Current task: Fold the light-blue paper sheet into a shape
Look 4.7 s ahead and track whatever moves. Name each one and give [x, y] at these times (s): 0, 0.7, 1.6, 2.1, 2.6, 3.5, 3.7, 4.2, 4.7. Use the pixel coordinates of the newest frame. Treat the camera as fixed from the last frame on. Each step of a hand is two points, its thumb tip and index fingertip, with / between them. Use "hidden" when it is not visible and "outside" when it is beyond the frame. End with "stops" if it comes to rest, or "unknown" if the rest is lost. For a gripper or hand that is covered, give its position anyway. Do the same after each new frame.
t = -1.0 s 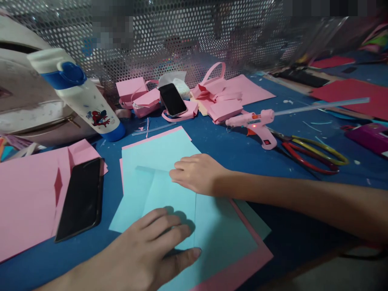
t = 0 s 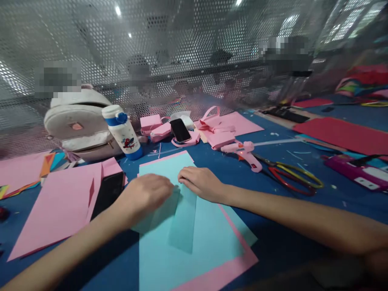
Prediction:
creased light-blue paper sheet: [170, 212] [172, 213] [172, 177] [164, 192] [177, 208] [174, 200] stops
left hand: [170, 196]/[175, 196] [160, 172]/[164, 176] [185, 204]/[186, 192] [149, 221]/[156, 223] [150, 235]/[159, 235] [184, 228]/[200, 218] [183, 225]/[201, 214] [183, 225]/[199, 212] [186, 226]/[202, 212]
right hand: [182, 180]/[182, 183] [184, 193]/[189, 208] [188, 171]/[186, 162] [197, 197]/[188, 181] [212, 232]/[212, 232] [207, 213]/[207, 217] [199, 206]/[202, 207] [194, 202]/[201, 202] [195, 200]/[201, 203]

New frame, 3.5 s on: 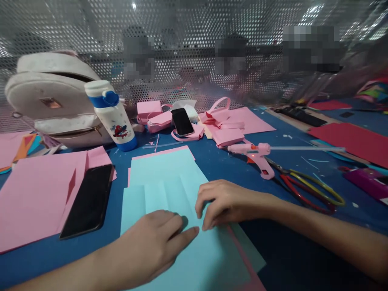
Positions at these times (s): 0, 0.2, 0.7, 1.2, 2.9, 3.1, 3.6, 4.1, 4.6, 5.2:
creased light-blue paper sheet: [169, 206] [169, 204] [169, 203] [168, 203] [170, 201] [170, 200] [187, 204] [230, 267] [217, 246] [212, 227]
left hand: [179, 243]/[199, 232] [177, 238]/[200, 226] [178, 238]/[198, 224] [181, 240]/[202, 224] [181, 238]/[201, 221] [186, 229]/[199, 214] [214, 252]/[219, 239] [202, 288]/[211, 286] [177, 237]/[203, 221] [186, 233]/[204, 209]
right hand: [208, 228]/[208, 231] [200, 219]/[202, 218] [193, 209]/[201, 210] [194, 206]/[201, 210] [214, 196]/[219, 201] [207, 196]/[210, 199] [219, 184]/[215, 194] [208, 191]/[204, 186] [202, 186]/[197, 178] [193, 182]/[193, 184]

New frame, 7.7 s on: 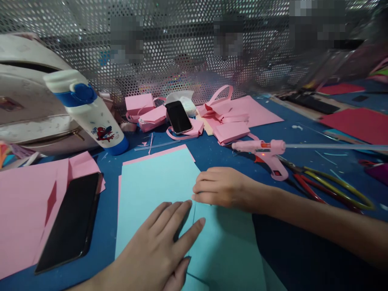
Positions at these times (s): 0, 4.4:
creased light-blue paper sheet: [218, 245] [222, 256]
right hand: [199, 196]/[196, 199] [197, 193]/[201, 191]

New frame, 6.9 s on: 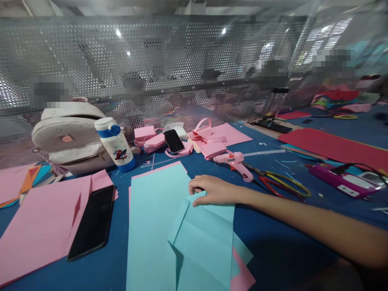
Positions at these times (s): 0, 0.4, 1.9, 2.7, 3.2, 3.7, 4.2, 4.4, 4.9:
creased light-blue paper sheet: [203, 238] [180, 208] [185, 223] [179, 212] [174, 207] [181, 216] [182, 223] [181, 220] [185, 226]
right hand: [192, 205]/[194, 197] [190, 176]/[193, 177] [190, 191]/[208, 191] [191, 178]/[202, 186] [192, 176]/[202, 183] [189, 182]/[194, 187] [186, 190]/[196, 191] [188, 184]/[192, 191] [188, 185]/[198, 188]

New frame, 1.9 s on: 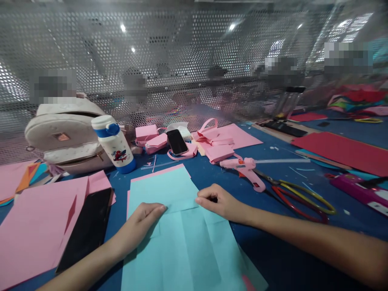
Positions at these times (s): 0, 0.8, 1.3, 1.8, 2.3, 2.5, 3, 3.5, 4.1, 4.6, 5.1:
creased light-blue paper sheet: [188, 241] [181, 227] [176, 220] [183, 231] [184, 239] [183, 236] [187, 244] [187, 243] [190, 249] [192, 260] [194, 267]
left hand: [168, 203]/[152, 218] [163, 197]/[146, 212] [157, 193]/[141, 209] [162, 200]/[150, 215] [166, 205]/[153, 219] [165, 204]/[152, 218] [169, 206]/[156, 220] [173, 210]/[154, 221] [176, 210]/[159, 221] [185, 219]/[162, 227] [189, 221]/[162, 228]
right hand: [194, 203]/[215, 203] [195, 187]/[208, 196] [196, 184]/[207, 192] [193, 192]/[198, 196] [190, 200]/[201, 201] [192, 193]/[196, 200] [192, 195]/[203, 198] [191, 198]/[204, 205] [189, 201]/[204, 208] [182, 214]/[197, 221] [188, 215]/[207, 217]

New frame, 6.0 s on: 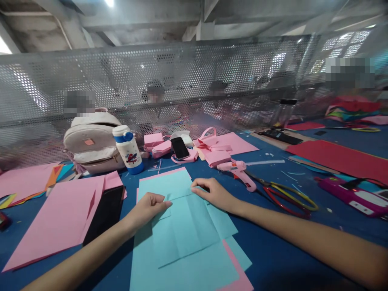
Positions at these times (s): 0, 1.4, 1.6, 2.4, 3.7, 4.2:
creased light-blue paper sheet: [187, 225] [186, 224] [185, 221] [184, 211] [181, 203] [181, 206]
left hand: [175, 201]/[154, 208] [170, 193]/[156, 207] [169, 192]/[155, 206] [164, 193]/[166, 191] [156, 185]/[142, 200] [164, 199]/[161, 181]
right hand: [191, 189]/[193, 194] [189, 188]/[200, 195] [189, 185]/[198, 194] [196, 177]/[210, 186] [198, 173]/[209, 186] [197, 176]/[195, 180]

